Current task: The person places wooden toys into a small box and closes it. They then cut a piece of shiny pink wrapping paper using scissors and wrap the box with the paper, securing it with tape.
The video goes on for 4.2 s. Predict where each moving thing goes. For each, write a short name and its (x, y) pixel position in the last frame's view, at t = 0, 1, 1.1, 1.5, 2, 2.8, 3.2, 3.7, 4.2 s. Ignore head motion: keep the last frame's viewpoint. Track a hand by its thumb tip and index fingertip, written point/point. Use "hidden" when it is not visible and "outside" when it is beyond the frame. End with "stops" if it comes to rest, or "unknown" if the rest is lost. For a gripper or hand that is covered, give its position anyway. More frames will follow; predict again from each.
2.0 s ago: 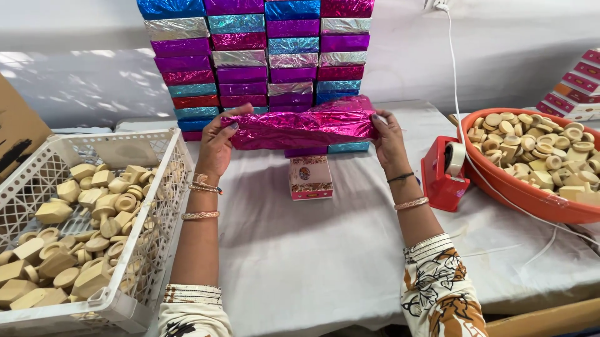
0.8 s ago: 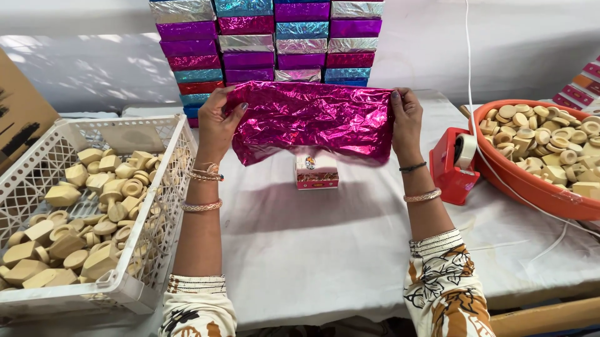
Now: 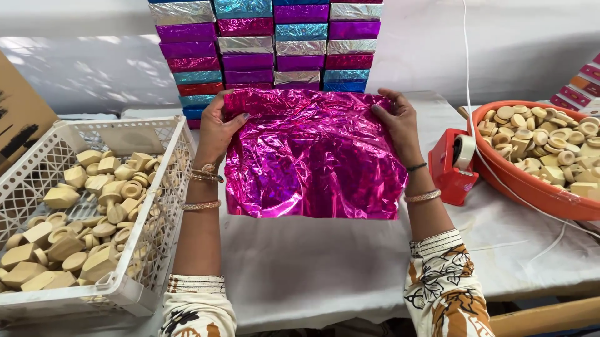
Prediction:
shiny pink wrapping paper: (314, 153) (308, 142) (304, 145) (306, 135) (293, 128) (287, 124) (278, 130) (276, 135) (278, 145)
left hand: (247, 113)/(242, 92) (245, 119)/(240, 95) (246, 119)/(240, 94) (247, 125)/(242, 98) (241, 135)/(237, 112) (232, 120)/(215, 89) (213, 116)/(207, 104) (176, 126)/(170, 124) (300, 109)/(290, 86)
right hand: (376, 103)/(379, 89) (381, 104)/(382, 97) (379, 105)/(380, 100) (379, 107)/(374, 102) (362, 133)/(359, 121) (351, 114)/(353, 100) (339, 117)/(338, 101) (338, 121)/(337, 103) (332, 125)/(329, 106)

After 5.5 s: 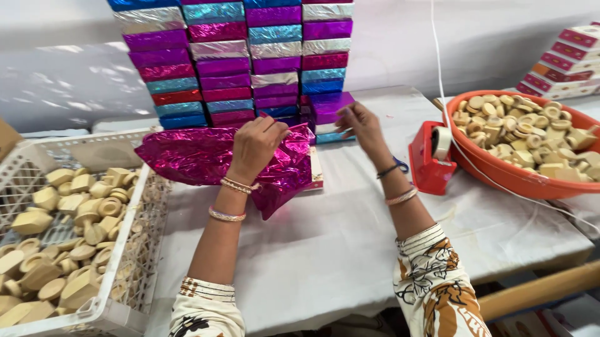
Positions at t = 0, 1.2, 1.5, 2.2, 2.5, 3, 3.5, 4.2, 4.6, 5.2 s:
shiny pink wrapping paper: (234, 161) (238, 166) (231, 162) (214, 158) (208, 163) (201, 166) (199, 169) (201, 166) (202, 166) (209, 173)
blue-handled scissors: (399, 164) (335, 143) (346, 147) (351, 147) (344, 153) (330, 161) (321, 165) (315, 166) stops
left hand: (289, 131)/(282, 128) (273, 130)/(271, 125) (270, 130)/(269, 126) (270, 132)/(270, 126) (275, 137)/(275, 129) (281, 151)/(282, 141) (283, 155)/(282, 145) (293, 161)/(290, 150) stops
right hand: (346, 109)/(339, 113) (349, 159)/(322, 141) (354, 158)/(319, 159) (355, 156)/(321, 163) (346, 163)/(317, 166) (339, 171)/(315, 168) (337, 178)/(316, 169) (339, 177)/(318, 171) stops

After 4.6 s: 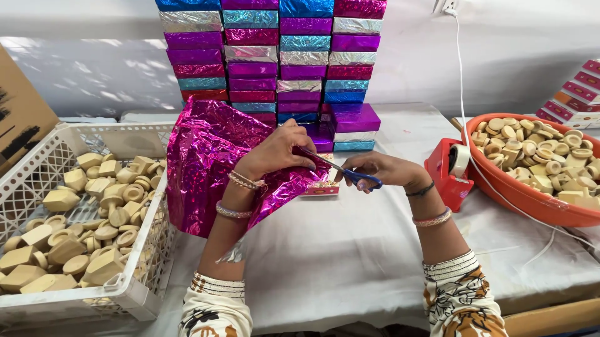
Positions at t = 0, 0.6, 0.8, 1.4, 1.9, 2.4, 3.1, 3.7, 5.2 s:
shiny pink wrapping paper: (228, 166) (233, 172) (230, 171) (226, 162) (222, 165) (225, 178) (229, 168) (245, 177) (263, 176)
blue-handled scissors: (344, 171) (343, 171) (343, 171) (341, 169) (338, 167) (336, 160) (332, 156) (332, 157) (336, 160)
left hand: (315, 170)/(312, 156) (316, 169)/(311, 156) (314, 167)/(314, 150) (316, 165)/(320, 136) (304, 163)/(307, 137) (306, 159)/(312, 131) (300, 156)/(307, 122) (309, 159)/(314, 128) (302, 156)/(310, 129)
right hand: (357, 187)/(338, 179) (356, 185)/(340, 180) (356, 186)/(340, 178) (348, 186)/(339, 179) (349, 181)/(336, 171) (347, 169)/(329, 164) (346, 165)/(334, 160) (342, 165)/(330, 161) (338, 170)/(328, 161)

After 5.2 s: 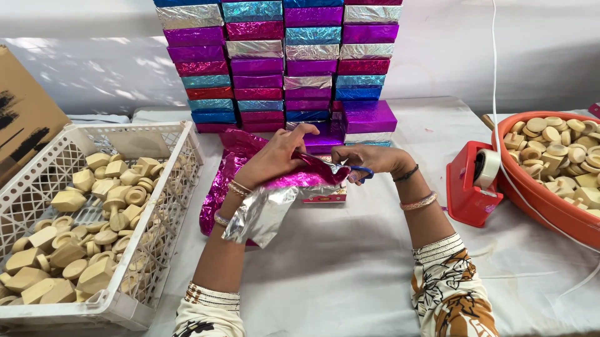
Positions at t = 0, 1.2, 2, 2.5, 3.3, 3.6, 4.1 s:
shiny pink wrapping paper: (262, 185) (270, 176) (275, 180) (277, 175) (283, 184) stops
left hand: (307, 163)/(316, 132) (307, 166)/(323, 135) (313, 167)/(325, 135) (302, 165)/(316, 129) (308, 162)/(329, 135) (298, 169)/(305, 139) (296, 166)/(293, 158)
right hand: (347, 181)/(336, 169) (345, 187)/(340, 173) (344, 186)/(339, 172) (346, 188)/(340, 172) (337, 186)/(316, 160) (343, 188)/(318, 162) (347, 191)/(324, 169)

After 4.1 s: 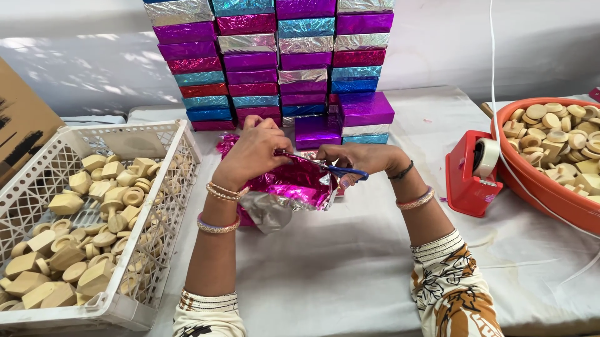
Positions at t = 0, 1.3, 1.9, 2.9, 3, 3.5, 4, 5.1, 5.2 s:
shiny pink wrapping paper: (279, 185) (281, 188) (279, 190) (279, 192) (279, 192) (270, 184) (269, 184) (249, 193) (243, 196)
left hand: (291, 164)/(288, 156) (297, 167)/(295, 153) (292, 163)/(286, 155) (299, 164)/(296, 155) (297, 165)/(295, 150) (283, 151)/(280, 106) (284, 151)/(283, 101) (287, 151)/(285, 103) (291, 153)/(288, 106)
right hand: (342, 188)/(320, 167) (338, 186)/(320, 162) (341, 190)/(319, 164) (330, 190)/(318, 161) (331, 190)/(320, 161) (340, 187)/(319, 161) stops

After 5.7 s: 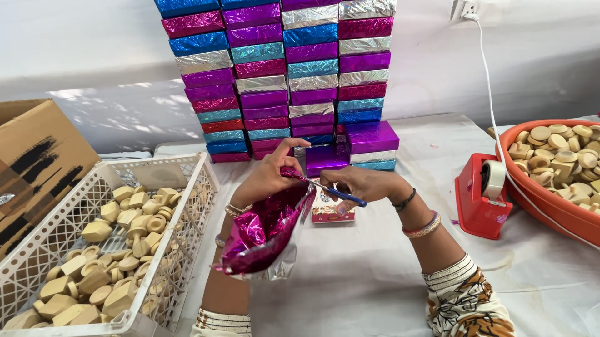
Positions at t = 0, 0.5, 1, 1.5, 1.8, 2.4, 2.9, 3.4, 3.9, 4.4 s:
shiny pink wrapping paper: (267, 227) (274, 236) (279, 245) (293, 239) (302, 236) (307, 226) (310, 214) (319, 201) (311, 216) (287, 234)
silver-backed pink foil piece: hidden hidden hidden hidden hidden hidden (342, 195) (346, 189) (349, 183) (330, 187)
blue-handled scissors: (333, 191) (332, 191) (337, 190) (405, 171) (427, 186) (420, 200) stops
left hand: (307, 185)/(308, 145) (313, 188)/(313, 145) (314, 189)/(307, 131) (305, 177)/(302, 160) (305, 171)/(303, 164) (305, 164)/(303, 159) (296, 157)/(299, 151) (355, 225)/(361, 181) (352, 269)/(347, 245) (324, 285)/(323, 281)
right hand: (336, 217)/(330, 193) (336, 215)/(331, 192) (340, 213)/(332, 190) (381, 178)/(390, 157) (413, 194)/(426, 174) (363, 170)/(365, 166) (320, 180)/(320, 185) (345, 170)/(339, 166) (350, 174)/(353, 174) (348, 172)/(351, 171)

